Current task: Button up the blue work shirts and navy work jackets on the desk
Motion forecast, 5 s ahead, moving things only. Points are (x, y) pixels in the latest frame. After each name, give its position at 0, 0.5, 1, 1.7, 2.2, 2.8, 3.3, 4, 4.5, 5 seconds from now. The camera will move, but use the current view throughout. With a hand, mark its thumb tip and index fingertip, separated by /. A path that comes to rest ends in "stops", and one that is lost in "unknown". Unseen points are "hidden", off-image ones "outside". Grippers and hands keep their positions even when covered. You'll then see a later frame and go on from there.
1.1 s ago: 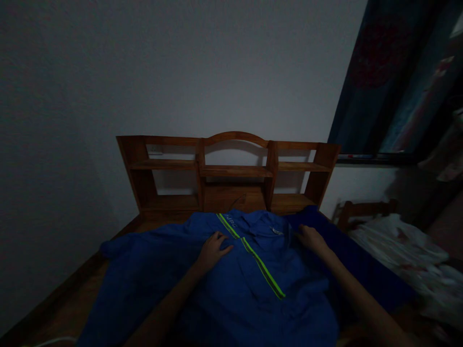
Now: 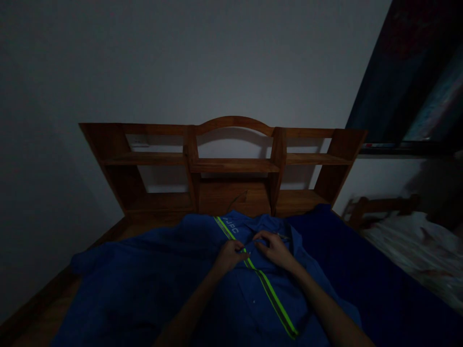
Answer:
left hand: (248, 255)/(244, 248) (253, 245)/(252, 241) (251, 245)/(251, 242) (251, 248)/(251, 244) (249, 245)/(250, 242) (248, 246)/(249, 242) (249, 244)/(249, 241) (252, 246)/(249, 243) stops

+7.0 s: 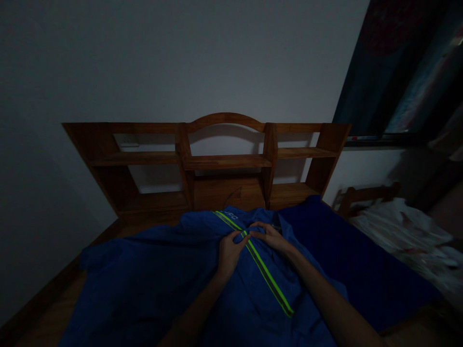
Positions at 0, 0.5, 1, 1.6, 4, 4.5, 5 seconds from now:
blue work shirt with neon stripe: (224, 279) (223, 279) (224, 278) (225, 284) (225, 288) (224, 288) (227, 291)
left hand: (248, 236)/(246, 235) (249, 236)/(246, 234) (247, 237)/(243, 235) (228, 244)/(229, 243) (233, 244)/(232, 240) stops
right hand: (253, 232)/(249, 228) (250, 234)/(248, 230) (250, 235)/(249, 235) (270, 229)/(267, 225) unknown

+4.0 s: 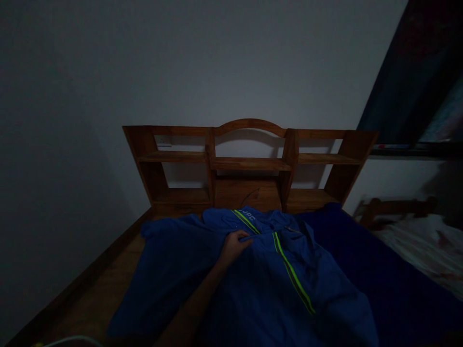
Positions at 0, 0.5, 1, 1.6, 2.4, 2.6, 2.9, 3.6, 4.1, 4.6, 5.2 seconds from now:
blue work shirt with neon stripe: (245, 280) (244, 279) (247, 281) (245, 269) (246, 273) (246, 273) (246, 272) (256, 265) (255, 266) stops

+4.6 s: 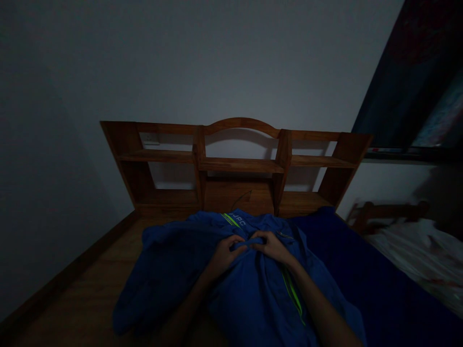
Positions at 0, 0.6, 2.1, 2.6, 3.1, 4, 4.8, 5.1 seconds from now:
blue work shirt with neon stripe: (241, 280) (240, 281) (244, 271) (243, 268) (244, 272) stops
left hand: (246, 246)/(246, 242) (244, 247)/(247, 244) (232, 238)/(234, 233) (233, 239)/(233, 241) (237, 244)/(239, 237) (237, 242)/(236, 241) (238, 243)/(239, 242) (238, 245)/(240, 243)
right hand: (253, 245)/(249, 242) (252, 245)/(247, 241) (266, 225)/(262, 222) (248, 242)/(238, 229) (244, 240)/(242, 239) stops

